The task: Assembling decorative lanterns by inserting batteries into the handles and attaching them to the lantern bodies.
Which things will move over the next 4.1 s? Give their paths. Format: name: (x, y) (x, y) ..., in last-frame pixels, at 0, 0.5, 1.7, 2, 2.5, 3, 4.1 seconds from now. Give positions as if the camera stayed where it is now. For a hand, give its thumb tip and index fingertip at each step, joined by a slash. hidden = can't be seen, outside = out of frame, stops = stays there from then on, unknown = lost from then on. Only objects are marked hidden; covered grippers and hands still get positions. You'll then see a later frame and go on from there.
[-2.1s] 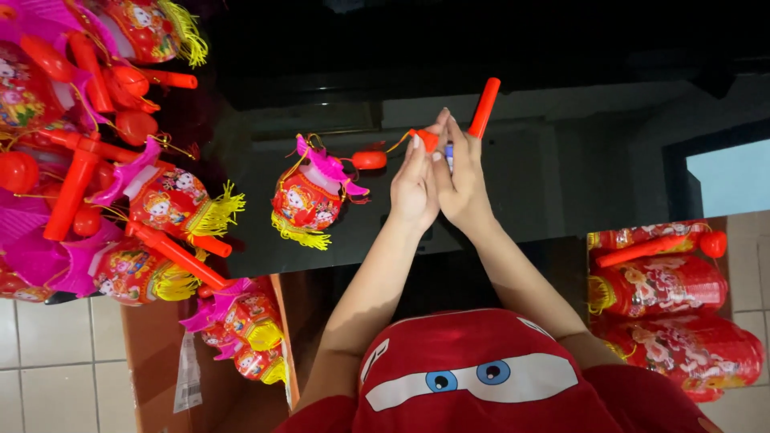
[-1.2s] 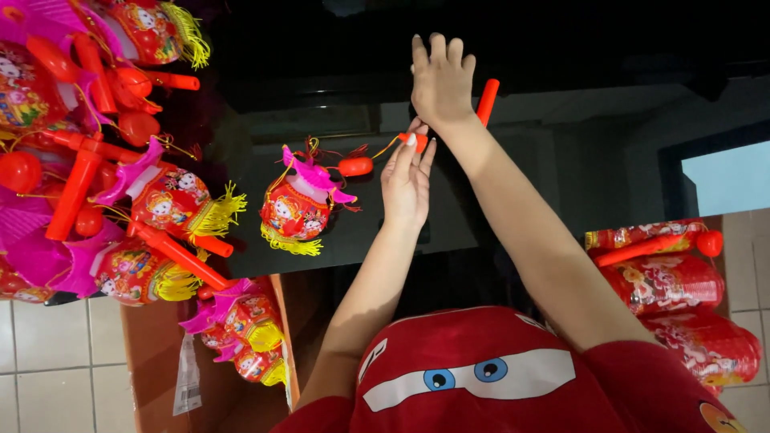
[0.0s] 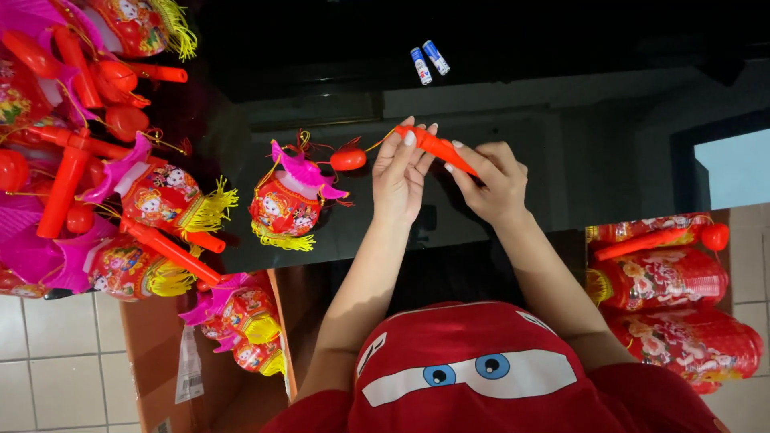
red lantern with pink roof and yellow tassel: (288, 202) (288, 202) (288, 202) (288, 202) (288, 202) (291, 199) (192, 303)
red plastic handle tube: (448, 153) (452, 161) (451, 156) (450, 157) (448, 154) (450, 156) (176, 315)
left hand: (411, 138)/(410, 120) (421, 143)/(416, 120) (419, 140)/(415, 121) (418, 141)/(414, 120) (422, 141)/(418, 121) (432, 146)/(426, 126) (230, 287)/(189, 277)
right hand: (452, 163)/(454, 145) (451, 167)/(454, 149) (447, 164)/(457, 149) (441, 178)/(459, 147) (445, 163)/(457, 149) (454, 164)/(460, 149) (261, 248)/(255, 230)

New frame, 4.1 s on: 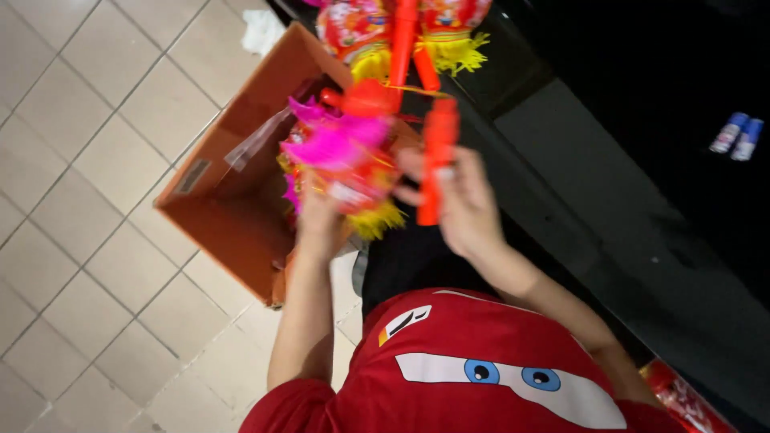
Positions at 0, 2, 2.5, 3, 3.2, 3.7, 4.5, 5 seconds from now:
red lantern with pink roof and yellow tassel: hidden hidden hidden outside outside outside (644, 156) (605, 187)
red plastic handle tube: hidden hidden hidden (476, 123) (565, 248) hidden hidden hidden
right hand: (436, 166)/(437, 148) (475, 54)/(490, 36) (503, 54)/(520, 37) (717, 82)/outside (637, 200)/outside (678, 191)/(728, 173) (737, 237)/(737, 219) (648, 208)/(645, 203)

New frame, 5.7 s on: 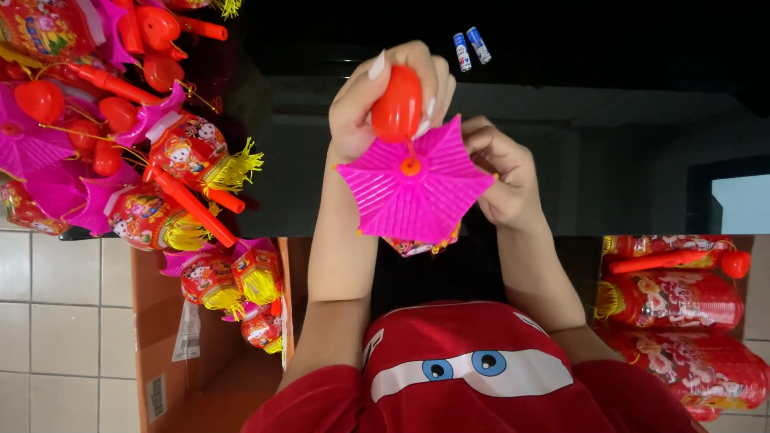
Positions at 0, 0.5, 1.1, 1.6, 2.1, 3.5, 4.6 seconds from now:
red lantern with pink roof and yellow tassel: (416, 190) (466, 141) (472, 124) (479, 112) (526, 109) (594, 89) (577, 84)
left hand: (392, 61)/(429, 112) (416, 9)/(455, 31) (407, 2)/(446, 18) (412, 4)/(431, 33) (454, 51)/(461, 34) (424, 168)/(464, 168) (417, 185)/(447, 149)
right hand: (459, 165)/(454, 157) (448, 218)/(410, 184) (468, 204)/(465, 211) (451, 189)/(433, 167) (494, 174)/(533, 81) (618, 137)/(575, 57) (605, 130)/(565, 60)

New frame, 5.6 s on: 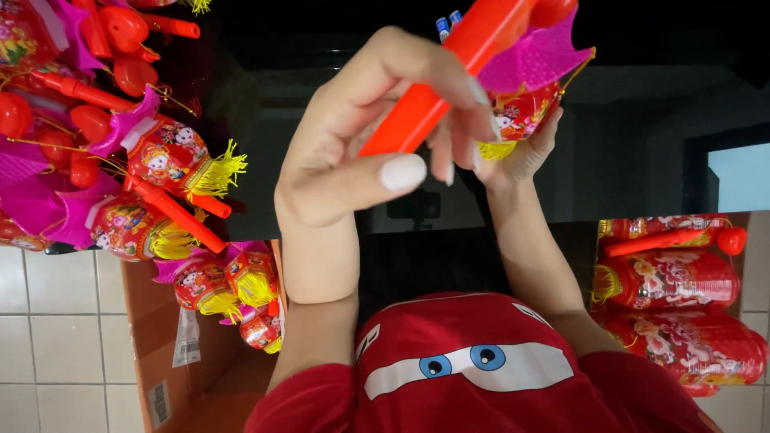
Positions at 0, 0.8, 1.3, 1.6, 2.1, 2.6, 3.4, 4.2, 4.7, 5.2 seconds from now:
red lantern with pink roof and yellow tassel: (523, 96) (487, 95) (447, 100) (440, 99) (424, 122) (458, 161) (438, 120) (399, 149) (409, 141) (434, 123)
red plastic handle tube: (433, 96) (392, 66) (398, 48) (395, 33) (400, 47) (396, 62) (348, 80) (323, 79) (347, 110) (367, 135)
left hand: (416, 171)/(464, 96) (430, 128)/(414, 63) (469, 142)/(429, 85) (456, 144)/(426, 79) (424, 196)/(421, 120) (432, 212)/(443, 103) (457, 180)/(420, 103) (416, 183)/(398, 133) (417, 203)/(406, 164) (420, 159)/(386, 113)
right hand: (557, 113)/(497, 67) (514, 134)/(471, 91) (428, 166)/(442, 104) (434, 153)/(449, 162) (473, 196)/(473, 124) (456, 225)/(497, 128) (441, 178)/(472, 156) (483, 185)/(478, 168) (466, 135)/(462, 129) (443, 146)/(450, 100)

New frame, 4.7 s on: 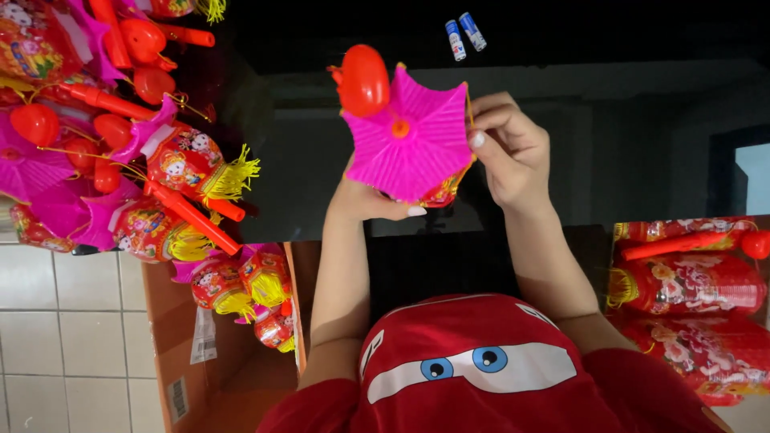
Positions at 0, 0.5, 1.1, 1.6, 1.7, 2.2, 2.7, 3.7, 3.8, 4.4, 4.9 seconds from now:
red lantern with pink roof and yellow tassel: (411, 144) (438, 125) (441, 116) (450, 109) (451, 110) (443, 109) stops
red plastic handle tube: (351, 114) (372, 138) (381, 151) (452, 165) (467, 167) (484, 170) (486, 170) (475, 167) (482, 165) (483, 167) (516, 133)
left hand: (421, 205)/(410, 168) (424, 162)/(390, 115) (382, 137)/(390, 113) (432, 155)/(416, 147) (425, 155)/(408, 127) (446, 170)/(439, 140) (432, 166)/(431, 146) (430, 166)/(429, 145) (428, 164)/(427, 143) (429, 165)/(428, 143) (393, 151)/(402, 141)
right hand: (470, 138)/(465, 132) (447, 148)/(455, 101) (470, 146)/(508, 101) (477, 192)/(476, 168) (500, 183)/(494, 165) (529, 166)/(508, 173) (524, 178)/(511, 162) (519, 170)/(503, 158) (508, 175)/(512, 157) (511, 175)/(516, 135) (529, 155)/(545, 137)

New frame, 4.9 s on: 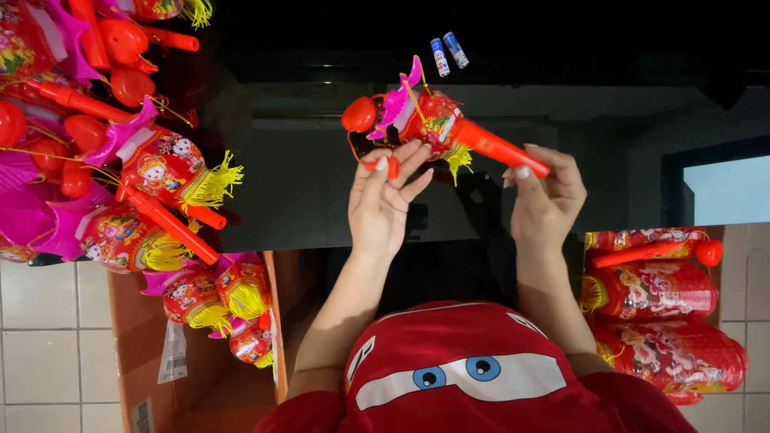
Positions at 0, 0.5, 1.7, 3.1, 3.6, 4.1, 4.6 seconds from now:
blue and white AA battery: (456, 49) (456, 49) (462, 146) hidden hidden hidden hidden
blue and white AA battery: (439, 58) (439, 58) (439, 58) hidden (471, 215) (454, 231) (446, 206)
red plastic handle tube: (500, 148) (411, 170) (422, 177) (421, 212) (424, 221) (425, 227) (430, 205)
left hand: (385, 162)/(394, 153) (418, 177)/(390, 172) (428, 192)/(391, 182) (419, 221)/(387, 205) (426, 232)/(390, 213) (428, 235)/(393, 215) (433, 220)/(400, 203)
right hand: (512, 169)/(527, 153) (480, 102)/(484, 97) (480, 141)/(482, 126) unknown

